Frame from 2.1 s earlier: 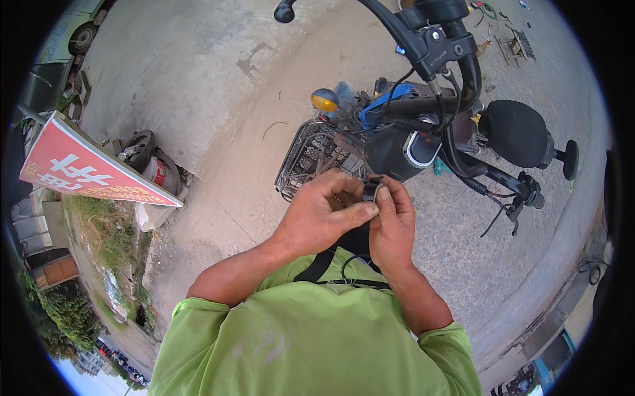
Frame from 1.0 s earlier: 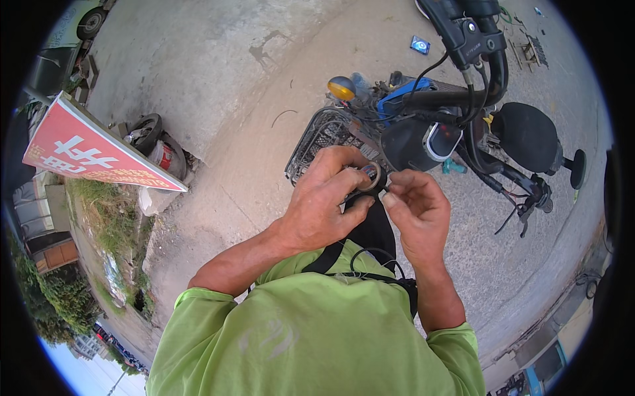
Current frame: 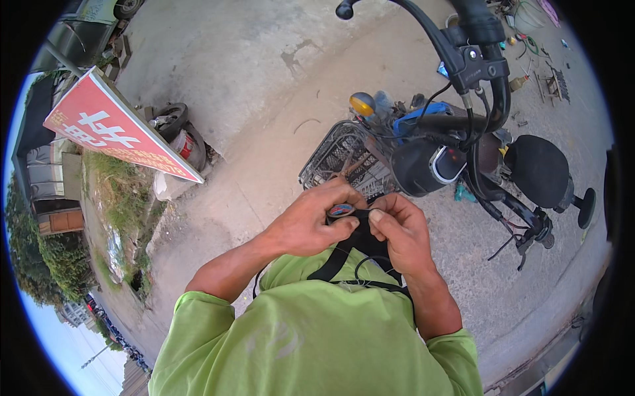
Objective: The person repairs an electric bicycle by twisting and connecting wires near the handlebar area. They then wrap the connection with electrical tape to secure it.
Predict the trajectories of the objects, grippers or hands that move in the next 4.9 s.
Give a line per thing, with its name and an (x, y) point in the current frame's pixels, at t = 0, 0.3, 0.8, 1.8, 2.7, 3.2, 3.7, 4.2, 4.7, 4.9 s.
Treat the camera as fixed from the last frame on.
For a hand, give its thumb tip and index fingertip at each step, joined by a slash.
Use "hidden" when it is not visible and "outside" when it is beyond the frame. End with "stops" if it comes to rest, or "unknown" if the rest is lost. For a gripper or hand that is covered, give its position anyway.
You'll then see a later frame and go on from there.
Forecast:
black electrical tape roll: (341, 212) (322, 194) (292, 146) (340, 147) (349, 157) (350, 159) stops
black cable with thin colored wire ends: hidden hidden (371, 139) (376, 169) (379, 182) (379, 179) (379, 175) stops
left hand: (351, 223)/(357, 206) (331, 200)/(334, 197) (302, 153)/(308, 152) (353, 156)/(355, 156) (356, 165)/(361, 167) (355, 167)/(360, 169) (356, 166)/(360, 164) (356, 169)/(361, 171) stops
right hand: (373, 214)/(372, 213) (352, 203)/(350, 197) (390, 132)/(364, 142) (371, 169)/(377, 165) (377, 182)/(381, 175) (376, 181)/(380, 172) (374, 177)/(378, 171) stops

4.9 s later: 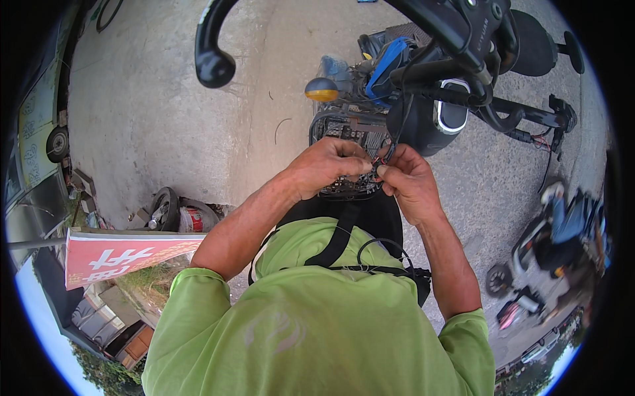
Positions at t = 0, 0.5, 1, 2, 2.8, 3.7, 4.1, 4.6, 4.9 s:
black electrical tape roll: (351, 157) (359, 154) hidden hidden hidden (367, 152) (365, 151) (365, 144) (368, 145)
black cable with thin colored wire ends: (382, 160) (388, 157) (384, 160) (351, 136) hidden (391, 158) stops
left hand: (363, 168)/(369, 164) (371, 167)/(374, 162) (370, 168)/(370, 163) (339, 146)/(345, 143) (373, 159)/(366, 158) (375, 162)/(378, 160) (376, 164)/(372, 160) (380, 161)/(378, 146) (385, 164)/(383, 146)
right hand: (379, 168)/(380, 157) (382, 166)/(387, 155) (374, 169)/(379, 149) (353, 144)/(361, 133) (378, 156)/(375, 160) (388, 163)/(384, 161) (386, 166)/(381, 162) (385, 166)/(379, 167) (383, 167)/(377, 161)

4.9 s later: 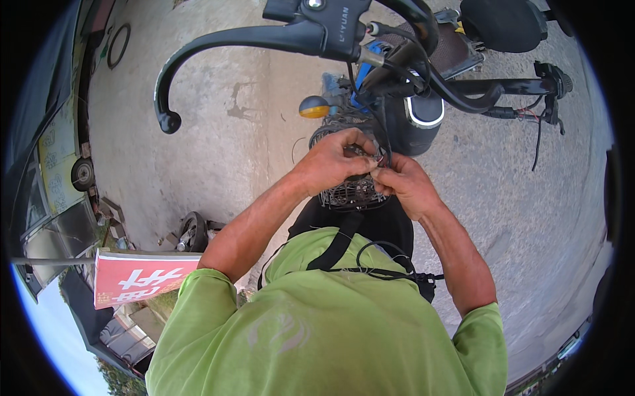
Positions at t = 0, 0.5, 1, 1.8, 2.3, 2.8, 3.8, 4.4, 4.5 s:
black electrical tape roll: (354, 152) (355, 165) (349, 156) (354, 158) (358, 172) (348, 159) (353, 162) (354, 157) (354, 156)
left hand: (372, 168)/(371, 151) (368, 180)/(371, 153) (362, 164)/(366, 151) (364, 168)/(366, 163) (360, 139)/(360, 136) (362, 168)/(363, 162) (358, 173)/(359, 156) (358, 167)/(360, 151) (357, 166)/(360, 150)

